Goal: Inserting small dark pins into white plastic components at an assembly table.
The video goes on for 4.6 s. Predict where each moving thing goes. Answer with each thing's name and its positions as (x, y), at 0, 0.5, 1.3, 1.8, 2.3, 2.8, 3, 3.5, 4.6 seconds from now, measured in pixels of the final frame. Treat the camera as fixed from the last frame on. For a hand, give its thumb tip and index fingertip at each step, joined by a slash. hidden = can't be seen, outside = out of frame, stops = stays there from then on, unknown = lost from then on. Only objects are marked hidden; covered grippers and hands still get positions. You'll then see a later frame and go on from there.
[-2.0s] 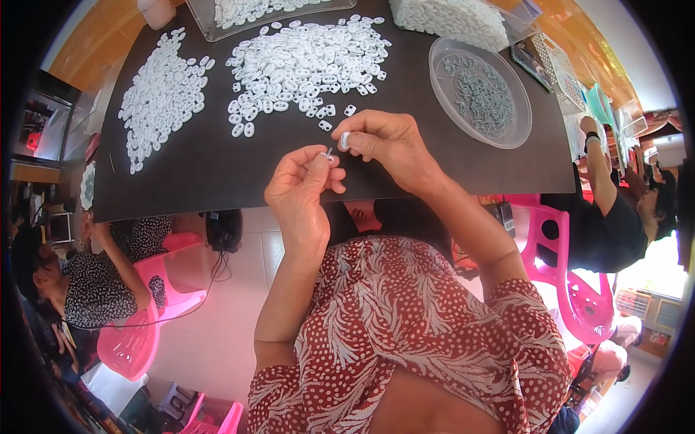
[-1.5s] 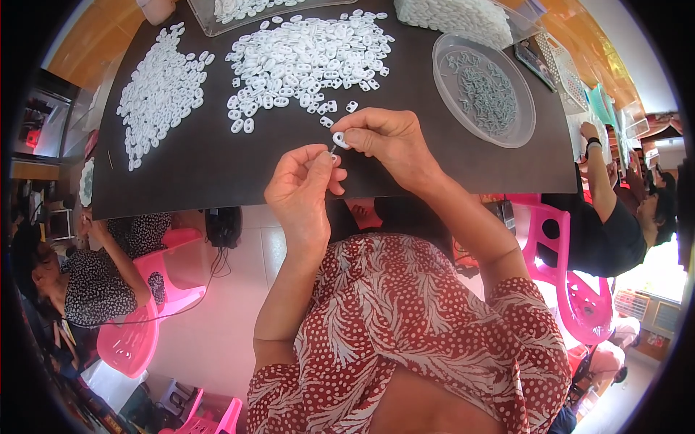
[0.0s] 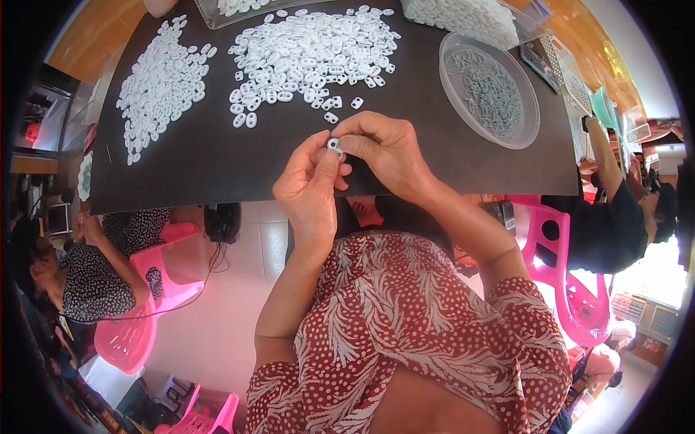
white oval two-hole plastic shell: (335, 144) (337, 141) (349, 149) (351, 154) (345, 154) (344, 160) (345, 163) (341, 172) hidden
small white plastic insert: (338, 154) (338, 151) (348, 157) (350, 162) (346, 163) (344, 168) (345, 172) (340, 176) hidden
left hand: (334, 150)/(328, 133) (328, 145)/(325, 129) (337, 155)/(338, 138) (340, 159)/(341, 147) (334, 160)/(335, 145) (328, 169)/(331, 152) (326, 174)/(331, 156) (324, 179)/(328, 164) (356, 105)/(358, 102)
right hand: (345, 140)/(341, 138) (347, 160)/(344, 137) (357, 163)/(356, 143) (356, 166)/(357, 146) (349, 169)/(356, 146) (345, 172)/(353, 148) (342, 175)/(351, 152) (336, 176)/(348, 158) outside

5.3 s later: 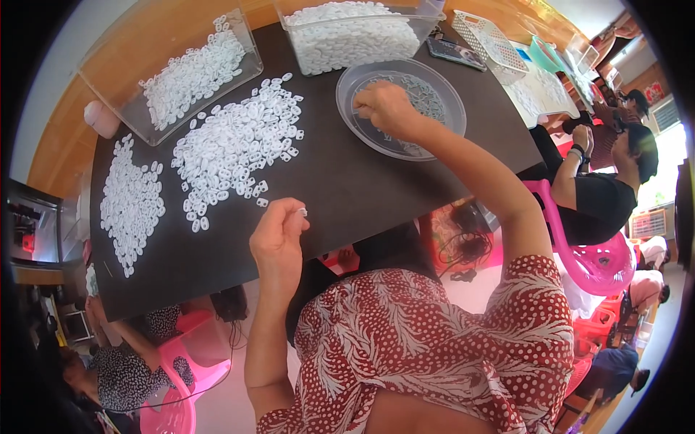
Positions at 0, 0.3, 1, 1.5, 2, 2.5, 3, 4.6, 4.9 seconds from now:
small white plastic insert: (303, 212) (302, 222) (272, 231) (266, 237) (264, 240) (256, 244) (260, 243) hidden (253, 235)
small dark metal pin: hidden hidden (284, 221) (275, 232) (272, 235) (263, 240) (264, 239) hidden (261, 231)
left hand: (300, 212)/(299, 209) (298, 220)/(298, 211) (272, 228)/(270, 221) (266, 236)/(263, 226) (266, 241)/(265, 233) (257, 244)/(254, 236) (262, 245)/(255, 235) unknown
right hand: (363, 111)/(363, 108) (363, 111)/(365, 111) (294, 219)/(288, 214) (278, 229)/(276, 220) (279, 235)/(274, 226) (268, 238)/(266, 232) (269, 236)/(270, 234) (253, 173)/(243, 178) (252, 177)/(244, 179)

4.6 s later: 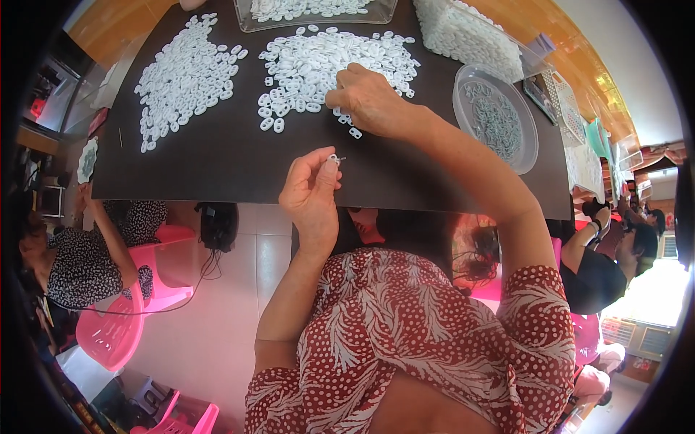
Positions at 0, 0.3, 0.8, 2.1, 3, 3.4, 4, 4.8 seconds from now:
small white plastic insert: hidden (335, 160) hidden (337, 155) (340, 167) (338, 169) (346, 174) (348, 177)
white oval two-hole plastic shell: hidden hidden hidden (344, 150) (350, 153) (348, 156) (346, 163) (350, 168)
right hand: (349, 103)/(336, 103) (346, 107)/(338, 104) (335, 114)/(342, 105) (353, 150)/(352, 143) (361, 156)/(358, 145) (358, 158)/(356, 146) (356, 167)/(353, 159) (355, 182)/(357, 162)

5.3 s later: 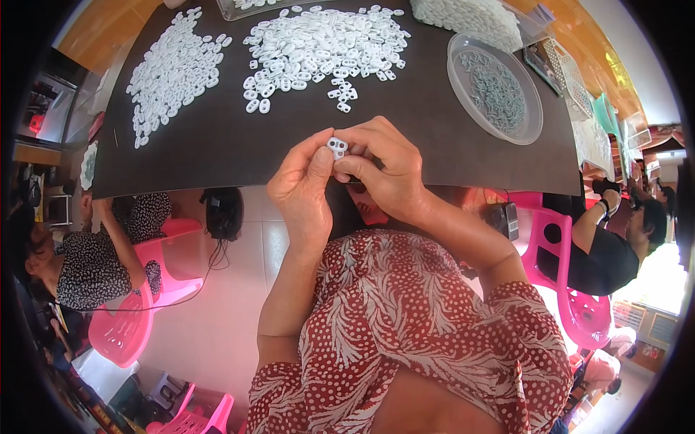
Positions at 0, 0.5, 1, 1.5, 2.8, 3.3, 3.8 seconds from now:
white oval two-hole plastic shell: (338, 144) (335, 149) (331, 150) (329, 158) hidden hidden hidden
left hand: (327, 149)/(330, 134) (323, 153)/(324, 139) (316, 155)/(321, 144) (314, 166)/(320, 150) unknown
right hand: (345, 162)/(343, 139) (344, 159)/(338, 136) (339, 162)/(336, 142) (330, 169)/(335, 148) (475, 6)/outside (402, 50)/(397, 44) (341, 117)/(352, 112)

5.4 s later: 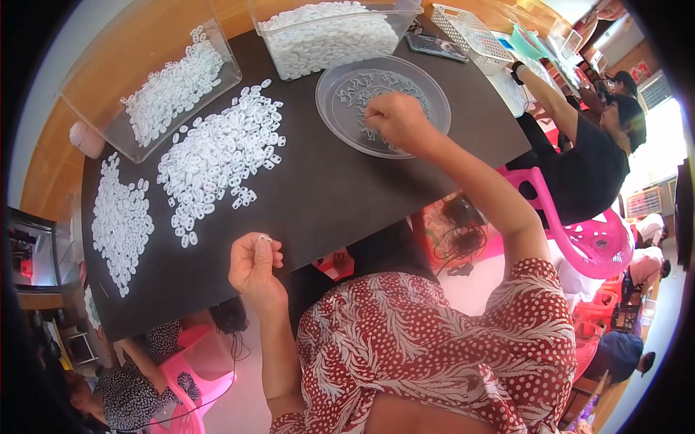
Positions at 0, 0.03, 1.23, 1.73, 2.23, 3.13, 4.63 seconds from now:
small white plastic insert: (265, 239) (267, 237) (267, 240) (269, 244) (271, 247) (234, 248) (230, 249)
small dark metal pin: hidden hidden (277, 233) (273, 242) (274, 245) (236, 244) (233, 251)
left hand: (261, 237)/(263, 239) (261, 237)/(264, 238) (260, 241)/(264, 237) (267, 247)/(268, 243) (269, 251)/(268, 248) (229, 252)/(230, 246) (224, 253)/(227, 248)
right hand: (371, 115)/(374, 116) (370, 118)/(374, 119) (285, 229)/(280, 225) (279, 238)/(277, 233) (277, 246)/(275, 238) (229, 211)/(226, 202) (239, 239)/(234, 230)

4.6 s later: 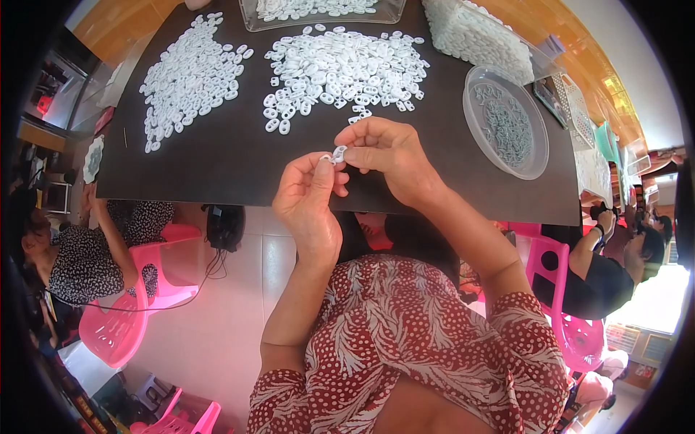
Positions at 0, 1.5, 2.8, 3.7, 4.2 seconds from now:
small white plastic insert: (327, 158) (334, 175) (344, 180) (350, 184) (348, 192)
white oval two-hole plastic shell: (339, 154) (346, 161) (343, 169) (349, 176) (347, 185)
left hand: (324, 159)/(326, 156) (335, 176)/(330, 165) (338, 174)/(332, 157) (339, 181)/(341, 165) (332, 193)/(337, 180)
right hand: (348, 153)/(342, 143) (354, 159)/(347, 152) (354, 172)/(350, 164) (358, 188)/(356, 168) (351, 193)/(353, 172)

